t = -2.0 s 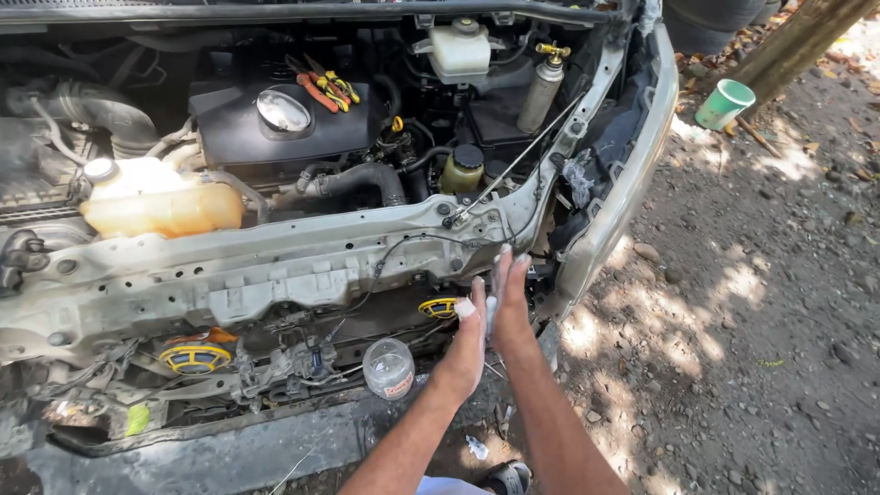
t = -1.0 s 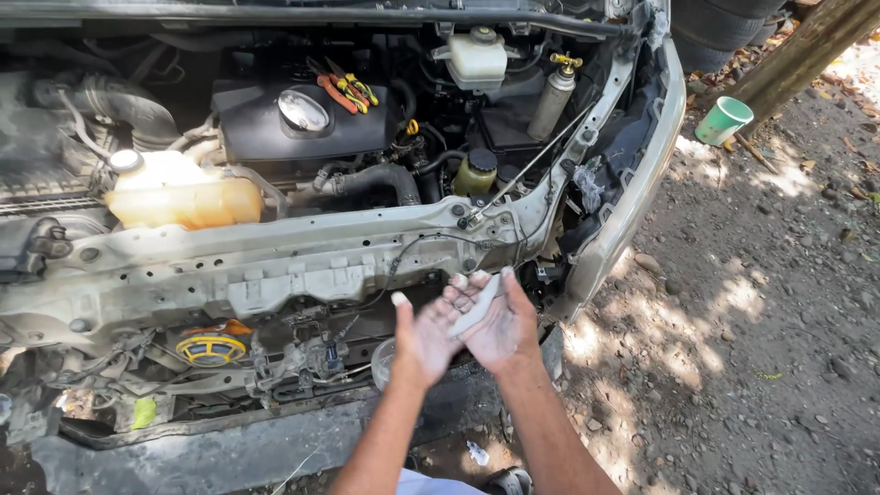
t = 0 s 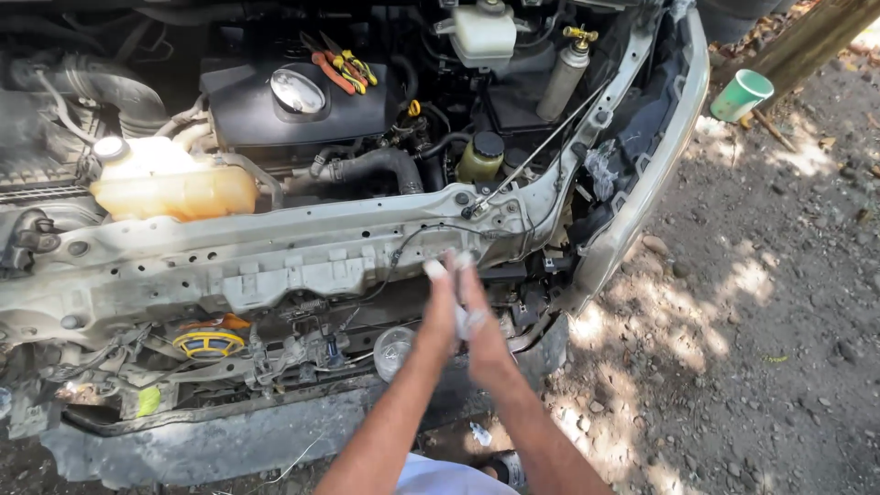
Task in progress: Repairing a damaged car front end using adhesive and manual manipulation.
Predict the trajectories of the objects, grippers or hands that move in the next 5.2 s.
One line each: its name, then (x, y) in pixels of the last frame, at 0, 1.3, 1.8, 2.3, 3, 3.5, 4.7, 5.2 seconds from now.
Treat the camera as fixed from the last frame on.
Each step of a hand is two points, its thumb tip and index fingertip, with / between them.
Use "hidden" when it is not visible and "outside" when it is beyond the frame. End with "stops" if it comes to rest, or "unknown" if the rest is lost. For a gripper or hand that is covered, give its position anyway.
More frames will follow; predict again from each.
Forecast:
gray adhesive putty: (461, 320) (525, 388) (524, 393) (512, 409) (494, 404) (479, 405) (531, 334) (522, 334)
left hand: (429, 268)/(454, 255) (437, 300)/(437, 302) (504, 269)/(503, 272) (458, 274)/(458, 276) (405, 280)/(406, 281) (460, 265)/(459, 267) (513, 340)/(508, 330) (515, 311)/(515, 302)
right hand: (469, 300)/(473, 258) (534, 367)/(518, 374) (536, 378)/(519, 381) (522, 391)/(509, 395) (502, 384)/(491, 386) (483, 384)/(476, 387) (553, 318)/(529, 314) (542, 309)/(523, 293)

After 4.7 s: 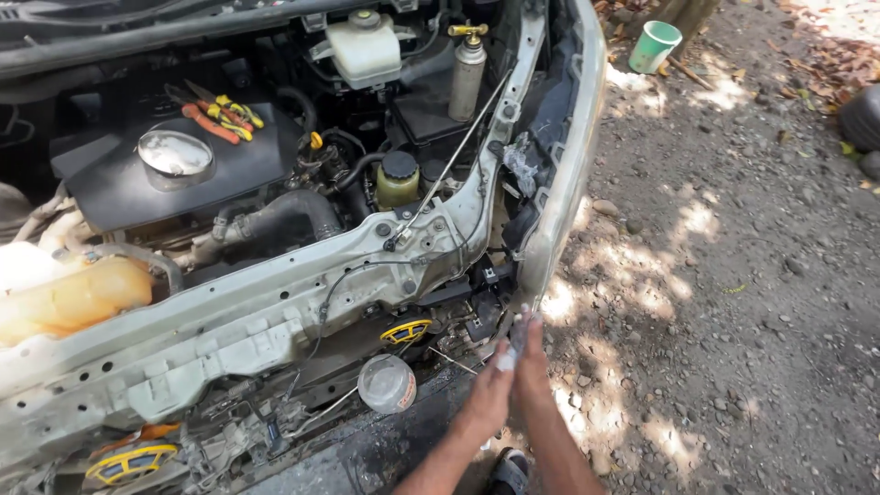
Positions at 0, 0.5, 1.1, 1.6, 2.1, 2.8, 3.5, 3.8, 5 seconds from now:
gray adhesive putty: (517, 338) (506, 343) (492, 349) (480, 348) (477, 357) (456, 347) (462, 368) (465, 361) (476, 369)
left hand: (499, 353)/(494, 337) (493, 323)/(493, 307) (498, 354)/(502, 336) (474, 369)/(477, 305) (477, 383)/(463, 306) (457, 348)/(462, 341) (461, 372)/(466, 343) (461, 369)/(461, 322) (446, 369)/(447, 348)
right hand: (535, 319)/(511, 315) (521, 312)/(499, 294) (541, 305)/(496, 311) (495, 344)/(481, 348) (479, 353)/(468, 353) (457, 380)/(464, 329) (469, 375)/(454, 377) (477, 356)/(461, 364) (486, 355)/(464, 351)

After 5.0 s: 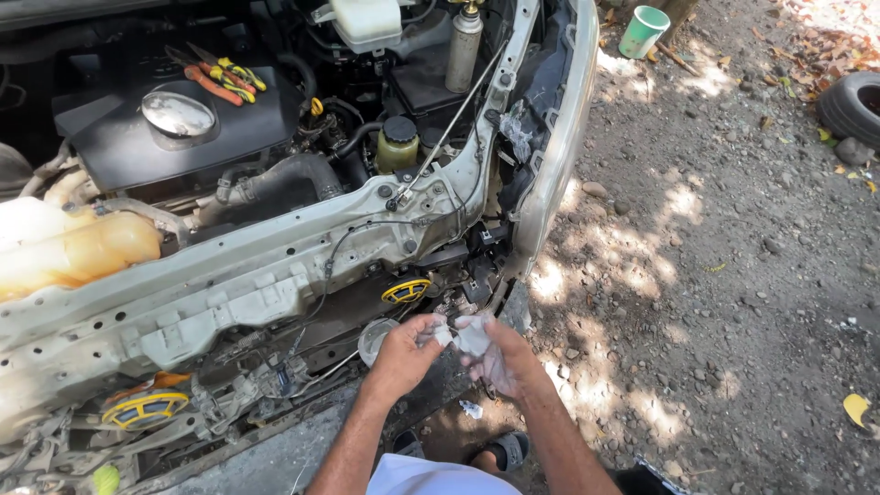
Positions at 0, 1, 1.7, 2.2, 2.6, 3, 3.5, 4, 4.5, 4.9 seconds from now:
gray adhesive putty: (472, 338) (483, 339) (515, 318) (462, 349) (457, 348) (458, 341) (465, 336) (461, 334) (474, 347) (466, 337)
left hand: (443, 338)/(443, 319) (443, 339)/(443, 320) (463, 349)/(456, 326) (460, 368)/(460, 329) (445, 362)/(446, 356) (458, 352)/(466, 331) (455, 341)/(446, 353) (457, 335)/(457, 324) (466, 352)/(470, 337) (464, 352)/(459, 320)
right hand: (482, 324)/(461, 321) (479, 322)/(471, 317) (526, 305)/(513, 308) (465, 342)/(458, 337) (459, 356)/(455, 334) (468, 341)/(466, 326) (463, 348)/(457, 338) (459, 356)/(456, 334) (477, 326)/(468, 328) (478, 332)/(462, 329)

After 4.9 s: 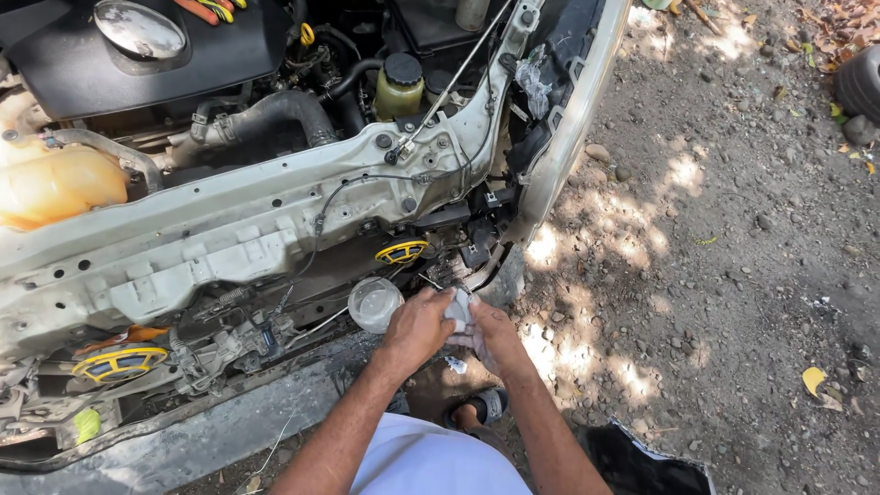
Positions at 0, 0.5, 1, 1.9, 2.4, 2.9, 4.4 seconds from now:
gray adhesive putty: (458, 311) (466, 318) (498, 288) (493, 243) (492, 239) (498, 238) (494, 207)
left hand: (454, 327)/(452, 293) (455, 328)/(463, 295) (486, 289)/(490, 266) (491, 258)/(482, 230) (494, 253)/(484, 225) (501, 253)/(485, 228) (496, 254)/(481, 219)
right hand: (470, 306)/(454, 302) (474, 306)/(456, 308) (507, 277)/(489, 285) (502, 242)/(494, 239) (500, 243)/(493, 244) (509, 239)/(498, 240) (496, 217)/(505, 213)

